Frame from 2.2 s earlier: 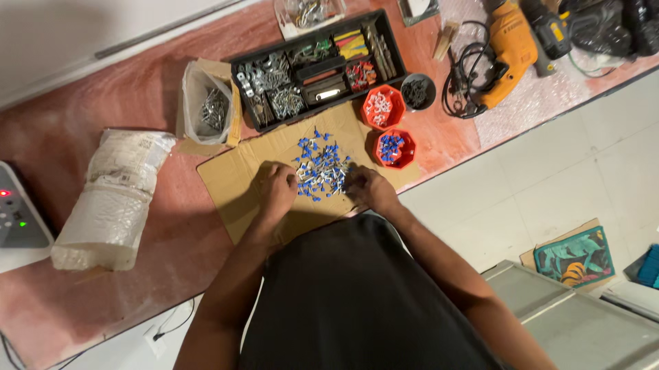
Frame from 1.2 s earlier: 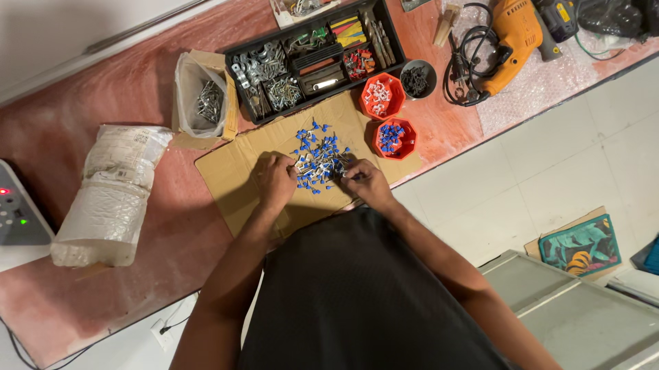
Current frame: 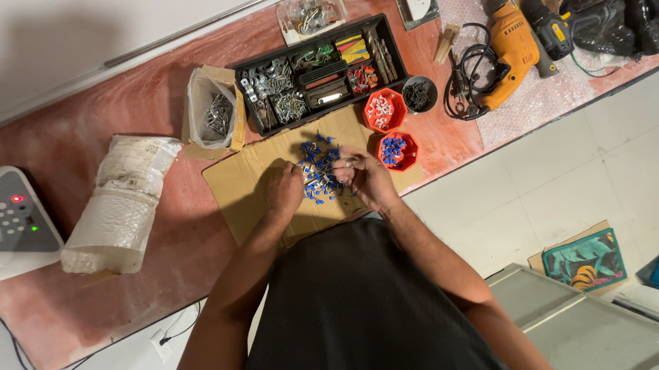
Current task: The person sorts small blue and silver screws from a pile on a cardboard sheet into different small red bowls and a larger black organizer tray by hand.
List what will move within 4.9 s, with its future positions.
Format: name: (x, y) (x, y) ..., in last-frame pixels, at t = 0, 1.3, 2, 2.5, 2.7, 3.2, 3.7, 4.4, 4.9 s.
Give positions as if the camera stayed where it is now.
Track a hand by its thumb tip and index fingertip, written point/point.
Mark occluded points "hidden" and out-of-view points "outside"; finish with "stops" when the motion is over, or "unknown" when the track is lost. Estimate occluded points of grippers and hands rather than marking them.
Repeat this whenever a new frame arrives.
white cable clip: (348, 163) (343, 157) (369, 138) hidden hidden hidden hidden hidden hidden
white cable clip: hidden (322, 166) (365, 141) hidden hidden hidden hidden hidden hidden
white cable clip: hidden hidden hidden hidden hidden hidden hidden (318, 116) (375, 125)
left hand: (301, 175)/(298, 174) (316, 165)/(323, 158) (316, 165)/(316, 144) (301, 174)/(301, 170) (297, 177)/(296, 172) (291, 191)/(288, 190) (289, 190)/(287, 188) (296, 185)/(294, 181) (297, 188)/(297, 185)
right hand: (356, 163)/(342, 151) (374, 139)/(334, 146) (400, 120)/(362, 127) (377, 101)/(382, 98) (334, 111)/(333, 103) (306, 96)/(304, 93) (299, 93)/(299, 89) (325, 120)/(316, 110) (409, 106)/(371, 110)

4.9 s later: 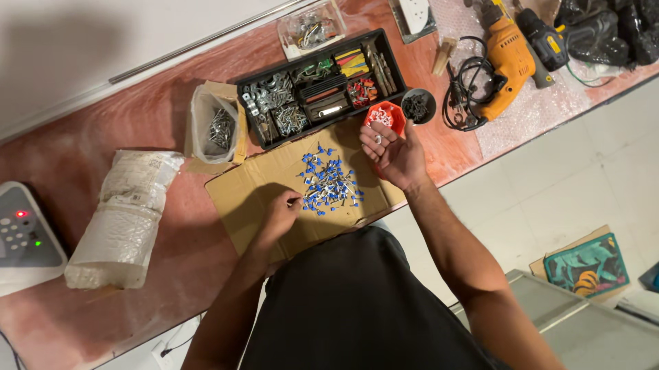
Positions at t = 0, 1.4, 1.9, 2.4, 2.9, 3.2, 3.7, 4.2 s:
left hand: (301, 201)/(300, 198) (292, 205)/(290, 203) (292, 203)/(289, 201) (293, 204)/(290, 203) (295, 203)/(293, 200) (293, 202)/(291, 200) (292, 166)/(289, 162) (293, 123)/(293, 121)
right hand: (411, 120)/(374, 125) (293, 129)/(308, 122) (296, 132)/(307, 124) (299, 121)/(297, 122) (300, 116)/(294, 111) (298, 120)/(301, 116) (297, 121)/(302, 116) (295, 129)/(291, 118)

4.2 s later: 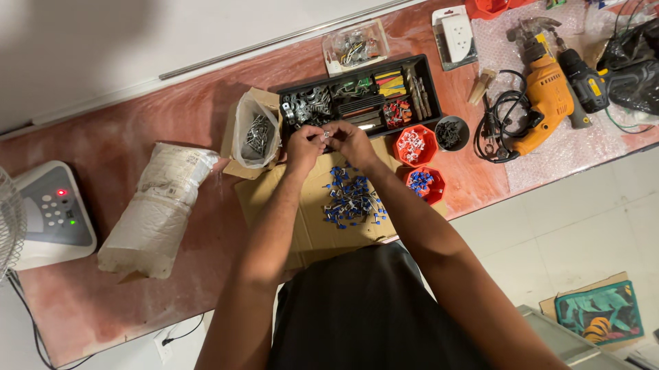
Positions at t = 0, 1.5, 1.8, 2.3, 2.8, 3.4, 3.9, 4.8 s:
white cable clip: (326, 134) (299, 187) (302, 185) (305, 183) (342, 183) (372, 190) (407, 183) (435, 159)
left hand: (324, 135)/(324, 133) (296, 191)/(298, 185) (298, 190)/(301, 184) (304, 186)/(304, 182) (344, 190)/(340, 184) (363, 196)/(358, 181) (346, 165)/(340, 134) (338, 158)/(330, 130)
right hand: (326, 142)/(324, 131) (320, 138)/(320, 138) (318, 137)/(322, 137) (345, 139)/(341, 144) (371, 167)/(362, 179) (394, 171)/(364, 178) (439, 169)/(404, 169) (480, 153)/(433, 144)

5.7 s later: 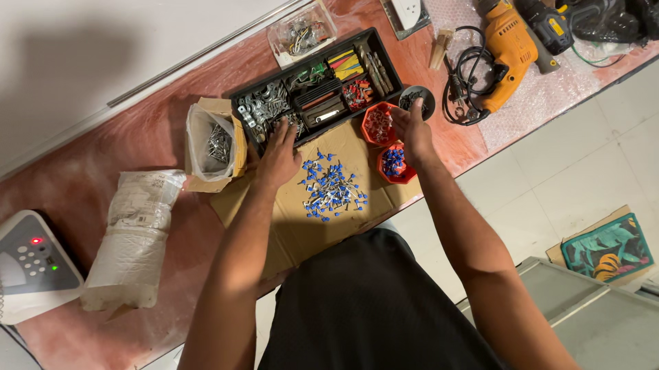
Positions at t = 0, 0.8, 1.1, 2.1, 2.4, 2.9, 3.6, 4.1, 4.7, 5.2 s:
left hand: (301, 154)/(293, 125) (302, 214)/(300, 209) (299, 216)/(298, 210) (305, 218)/(302, 213) (307, 215)/(304, 210) (321, 210)/(320, 200) (325, 208)/(321, 203) (327, 199)/(322, 194) (297, 195)/(296, 187) (314, 196)/(310, 189)
right hand: (419, 101)/(393, 110) (354, 216)/(363, 199) (362, 216)/(370, 200) (341, 202)/(341, 198) (349, 190)/(347, 192) (363, 183)/(343, 184) (370, 175)/(338, 186) (373, 174)/(337, 186) (385, 167)/(343, 179) (382, 171)/(340, 183)

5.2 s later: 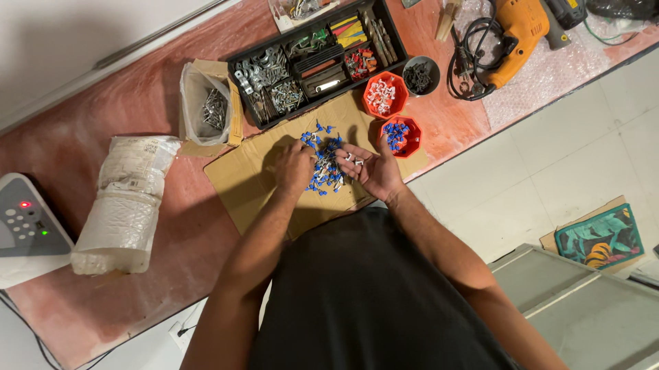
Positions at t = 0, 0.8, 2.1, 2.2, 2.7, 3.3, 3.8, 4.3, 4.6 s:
bunch of white cable clips: (354, 159) (347, 160) (346, 160) (346, 161) (348, 152) (398, 100) hidden hidden hidden
left hand: (315, 160)/(312, 153) (335, 161)/(337, 151) (328, 159)/(325, 156) (337, 159)/(336, 154) (325, 156)/(325, 146) (296, 177)/(292, 167) (295, 178)/(292, 171) (298, 180)/(296, 177) (304, 181)/(304, 178)
right hand: (387, 133)/(343, 146) (382, 134)/(334, 150) (384, 133)/(336, 148) (382, 133)/(333, 150) (385, 128)/(338, 140) (433, 73)/(393, 86) (426, 71)/(395, 87) (361, 174)/(359, 169) (358, 180)/(360, 172)

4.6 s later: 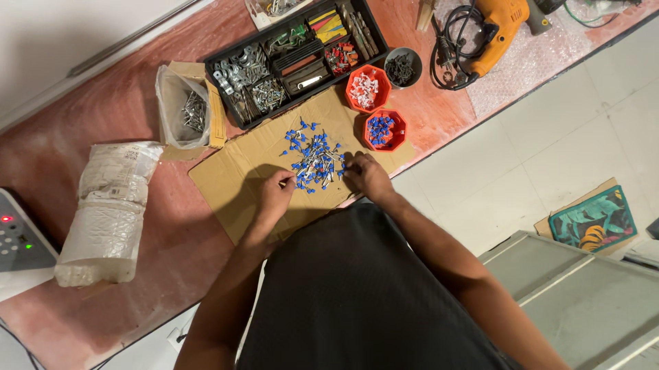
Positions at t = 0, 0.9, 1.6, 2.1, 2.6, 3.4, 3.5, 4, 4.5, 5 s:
blue-capped screw: hidden (312, 166) (280, 176) (278, 178) (275, 180) (275, 175) hidden hidden hidden hidden
left hand: (293, 178)/(293, 175) (293, 151)/(318, 153) (278, 167)/(283, 162) (279, 165)/(285, 169) (272, 163)/(279, 167) (270, 162)/(280, 167) (272, 164)/(278, 168) (282, 161)/(280, 158) (286, 157)/(285, 152) (288, 156)/(289, 153)
right hand: (347, 174)/(349, 166) (331, 156)/(327, 157) (348, 166)/(353, 162) (343, 164)/(349, 163) (345, 165)/(345, 162) (348, 150)/(343, 152) (344, 156)/(344, 150) (342, 152)/(342, 148) (341, 152)/(350, 148) (343, 148)/(331, 148)

